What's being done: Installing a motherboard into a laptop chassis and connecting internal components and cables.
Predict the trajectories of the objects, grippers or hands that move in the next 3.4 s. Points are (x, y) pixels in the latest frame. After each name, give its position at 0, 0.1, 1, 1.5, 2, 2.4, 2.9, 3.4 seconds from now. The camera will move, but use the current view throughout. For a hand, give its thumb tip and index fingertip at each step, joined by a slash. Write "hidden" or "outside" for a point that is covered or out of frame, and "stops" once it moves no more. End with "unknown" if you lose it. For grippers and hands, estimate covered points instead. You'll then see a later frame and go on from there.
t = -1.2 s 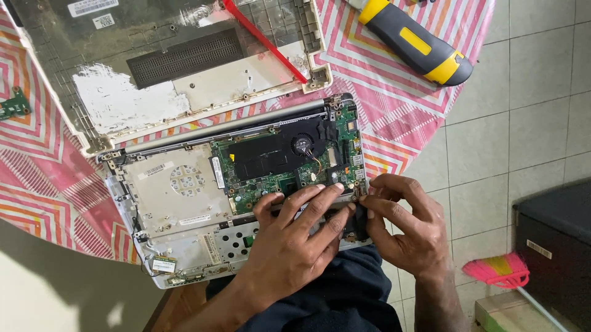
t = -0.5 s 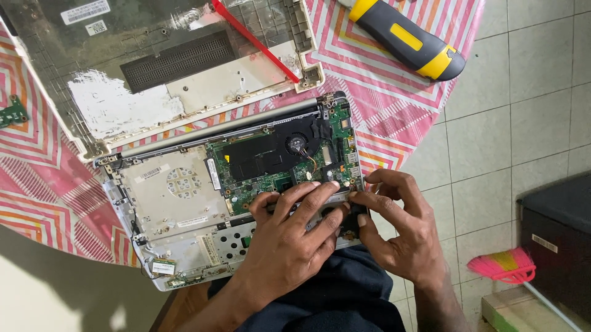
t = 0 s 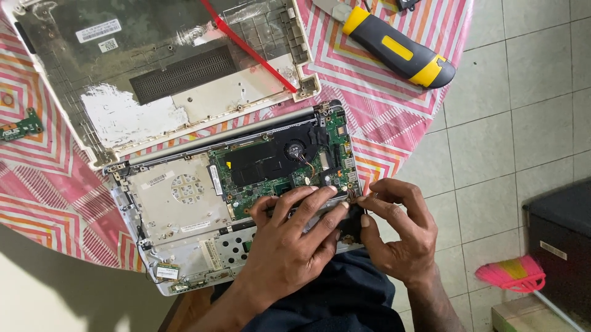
red screwdriver with worn handle: hidden (365, 2) (365, 2) outside (565, 67) (431, 271) (428, 269) (422, 267)
left hand: (335, 231)/(344, 207) (334, 230)/(347, 207) (338, 241)/(347, 214) (334, 248)/(348, 223) (327, 243)/(339, 218) (330, 235)/(342, 210) (339, 210)/(349, 192) (330, 204)/(348, 193)
right hand: (369, 213)/(361, 199) (370, 211)/(361, 201) (381, 205)/(382, 195) outside (431, 94)/(442, 97) (393, 242)/(414, 245) (392, 238)/(414, 244) (386, 237)/(407, 241)

